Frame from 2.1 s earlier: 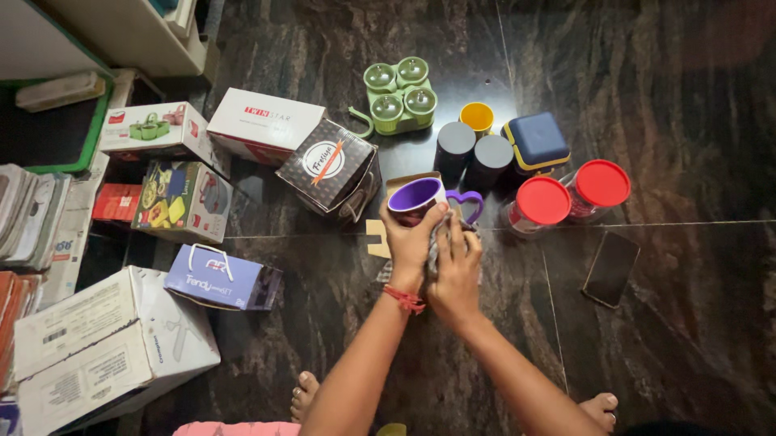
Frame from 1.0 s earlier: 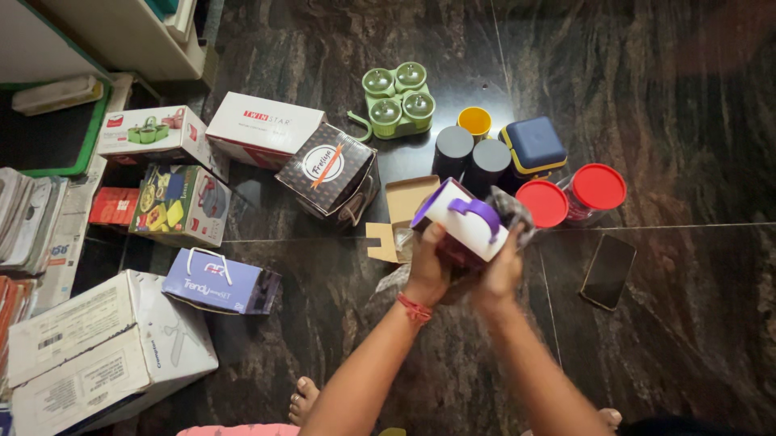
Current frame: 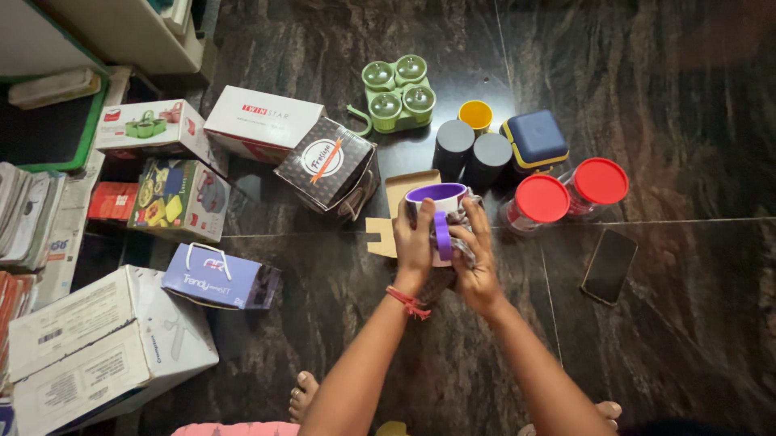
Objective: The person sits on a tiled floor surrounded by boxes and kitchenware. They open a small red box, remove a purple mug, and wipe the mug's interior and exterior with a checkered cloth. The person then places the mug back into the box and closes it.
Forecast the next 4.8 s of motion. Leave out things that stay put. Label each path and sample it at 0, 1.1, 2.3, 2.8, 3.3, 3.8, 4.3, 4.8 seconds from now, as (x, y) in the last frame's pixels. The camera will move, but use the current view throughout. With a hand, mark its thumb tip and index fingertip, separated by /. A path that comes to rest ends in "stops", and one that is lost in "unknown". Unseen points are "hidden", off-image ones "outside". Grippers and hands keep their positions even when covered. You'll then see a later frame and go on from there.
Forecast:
purple and white printed mug: (438, 218) (418, 218) (439, 211) (442, 209) (459, 218) (459, 226) (450, 226) (443, 236)
checkered cloth: (461, 224) (447, 219) (459, 235) (456, 257) (443, 281) (493, 249) (468, 234) (462, 246)
left hand: (428, 200)/(429, 197) (402, 205)/(409, 200) (450, 209)/(429, 193) (452, 220)/(429, 186) (465, 257)/(436, 182) (452, 251)/(449, 195) (436, 244)/(446, 206) (430, 249)/(448, 211)
right hand: (449, 250)/(446, 230) (442, 232)/(449, 202) (439, 237)/(475, 192) (477, 217)/(480, 198) (508, 210)/(491, 202) (524, 198)/(529, 198) (443, 237)/(441, 245) (455, 264)/(443, 250)

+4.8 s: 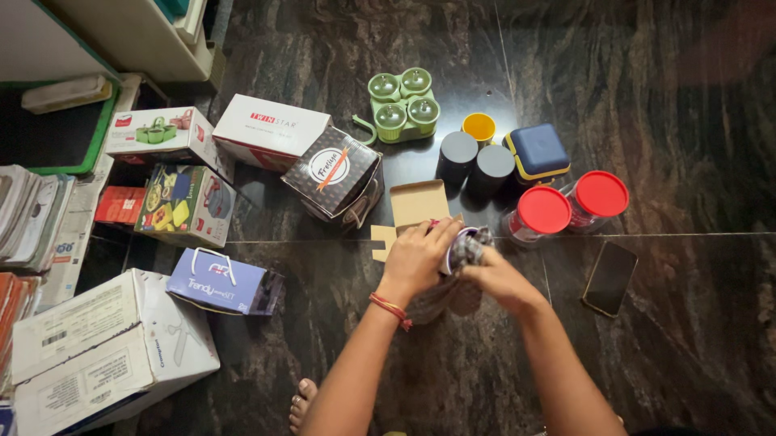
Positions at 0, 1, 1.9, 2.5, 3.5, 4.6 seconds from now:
purple and white printed mug: (450, 247) (462, 252) (466, 253) (447, 237) (467, 253) (467, 252)
checkered cloth: (467, 257) (458, 306) (455, 314) (472, 267) (453, 320) (442, 339)
left hand: (436, 260)/(456, 223) (447, 264)/(467, 232) (460, 263)/(479, 239) (422, 248)/(434, 211) (452, 265)/(471, 232) (458, 260)/(476, 234)
right hand: (460, 275)/(448, 260) (453, 273)/(452, 265) (459, 277)/(453, 266) (495, 233)/(503, 216) (459, 274)/(450, 264) (459, 272)/(449, 262)

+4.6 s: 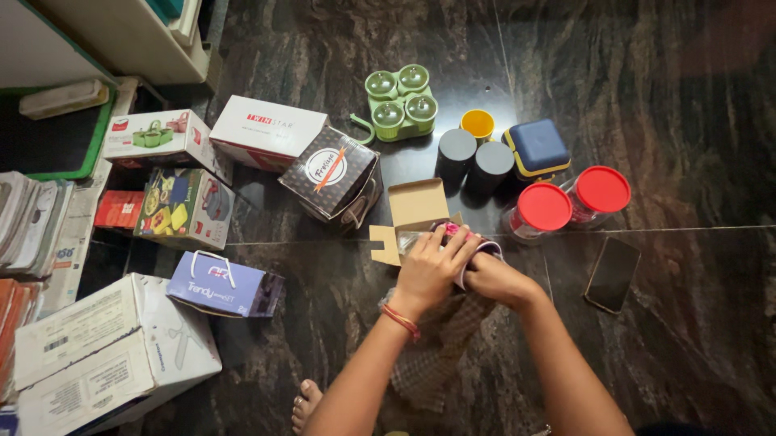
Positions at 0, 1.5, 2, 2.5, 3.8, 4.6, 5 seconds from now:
purple and white printed mug: (466, 252) (447, 216) (467, 227) (456, 216) (440, 212) (444, 209) (485, 251)
checkered cloth: (443, 339) (459, 270) (467, 283) (487, 215) (468, 258) (471, 248) (469, 302)
left hand: (457, 260)/(475, 234) (465, 251)/(440, 199) (484, 267)/(454, 199) (473, 247)/(437, 188) (469, 241)/(415, 194) (467, 239)/(424, 187) (483, 276)/(477, 212)
right hand: (459, 272)/(448, 263) (475, 231)/(487, 209) (513, 220)/(498, 211) (487, 235)/(497, 210) (492, 218)/(467, 215) (463, 242)/(486, 208) (523, 218)/(496, 220)

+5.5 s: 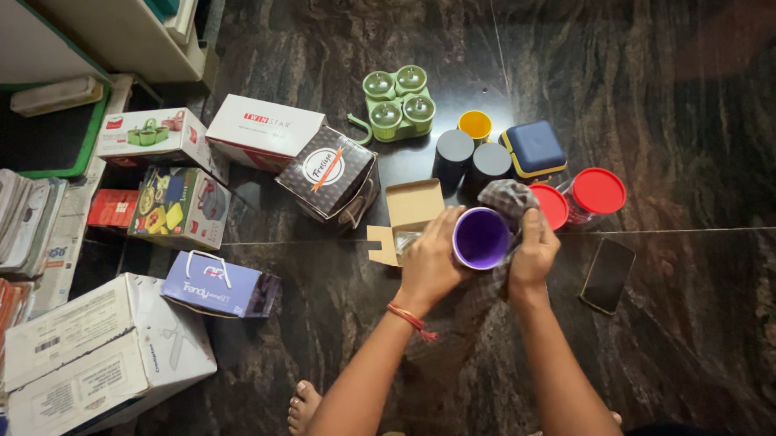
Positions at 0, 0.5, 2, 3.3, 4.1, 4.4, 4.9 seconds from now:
purple and white printed mug: (478, 239) (455, 246) (466, 245) (466, 248) (465, 241) (443, 231) (454, 223)
checkered cloth: (500, 242) (451, 317) (446, 333) (443, 330) (447, 321) (463, 305) (463, 276)
left hand: (477, 261)/(459, 204) (443, 253)/(452, 211) (460, 260)/(484, 234) (450, 262)/(473, 228) (450, 250)/(469, 221) (443, 246)/(430, 204) (468, 253)/(436, 196)
right hand: (534, 214)/(517, 204) (461, 240)/(467, 228) (460, 270)/(450, 260) (458, 269)/(451, 263) (461, 264)/(454, 256) (491, 252)/(479, 233) (492, 220)/(487, 204)

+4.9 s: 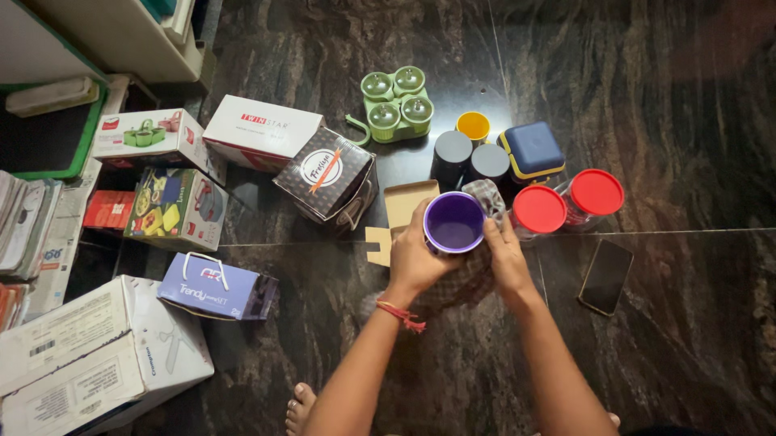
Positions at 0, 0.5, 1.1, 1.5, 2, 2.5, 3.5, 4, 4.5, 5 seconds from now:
purple and white printed mug: (453, 224) (496, 262) (463, 224) (479, 247) (500, 268) (456, 230) (435, 232) (400, 225) stops
checkered cloth: (463, 276) (458, 314) (461, 294) (454, 313) (451, 345) (463, 311) (462, 293) (466, 294) (491, 296) (480, 306)
left hand: (468, 254)/(436, 196) (494, 287)/(489, 224) (491, 255)/(432, 198) (484, 273)/(461, 208) (496, 303)/(491, 219) (484, 254)/(440, 207) (458, 244)/(415, 216) (423, 227)/(377, 215) (432, 228)/(387, 214) (432, 229)/(385, 213)
right hand: (492, 221)/(487, 205) (523, 216)/(501, 218) (515, 218)/(485, 213) (522, 215)/(500, 215) (519, 220)/(506, 224) (506, 226)/(487, 231) (497, 234)/(485, 227) (490, 260)/(501, 248) (512, 268)/(536, 245) (474, 309)/(487, 276)

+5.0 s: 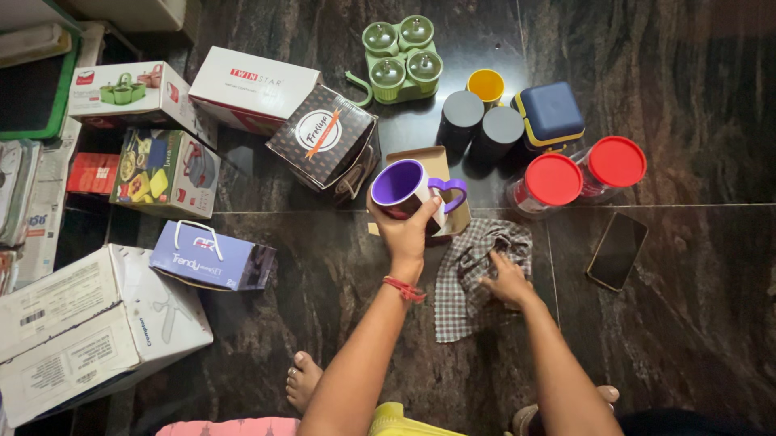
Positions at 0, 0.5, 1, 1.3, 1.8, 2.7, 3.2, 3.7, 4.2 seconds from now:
purple and white printed mug: (407, 194) (427, 200) (438, 198) (468, 183) (459, 185) (478, 172) (447, 182) (428, 187) (425, 200)
clear plastic wrap: hidden hidden hidden (421, 218) (425, 220) (423, 208) (411, 217) (406, 233) (396, 180)
left hand: (436, 199)/(384, 181) (451, 222)/(402, 180) (449, 227)/(417, 176) (416, 220)/(407, 205) (411, 228)/(406, 223) (399, 208)/(405, 188) (396, 214)/(403, 188) (427, 233)/(414, 191) (399, 236)/(392, 189)
right hand: (475, 280)/(490, 246) (492, 204)/(489, 190) (471, 227)/(470, 215) (493, 206)/(493, 198) (483, 205)/(483, 199) (511, 199)/(500, 192) (480, 207)/(464, 203) (456, 212)/(443, 191) (455, 218)/(443, 206)

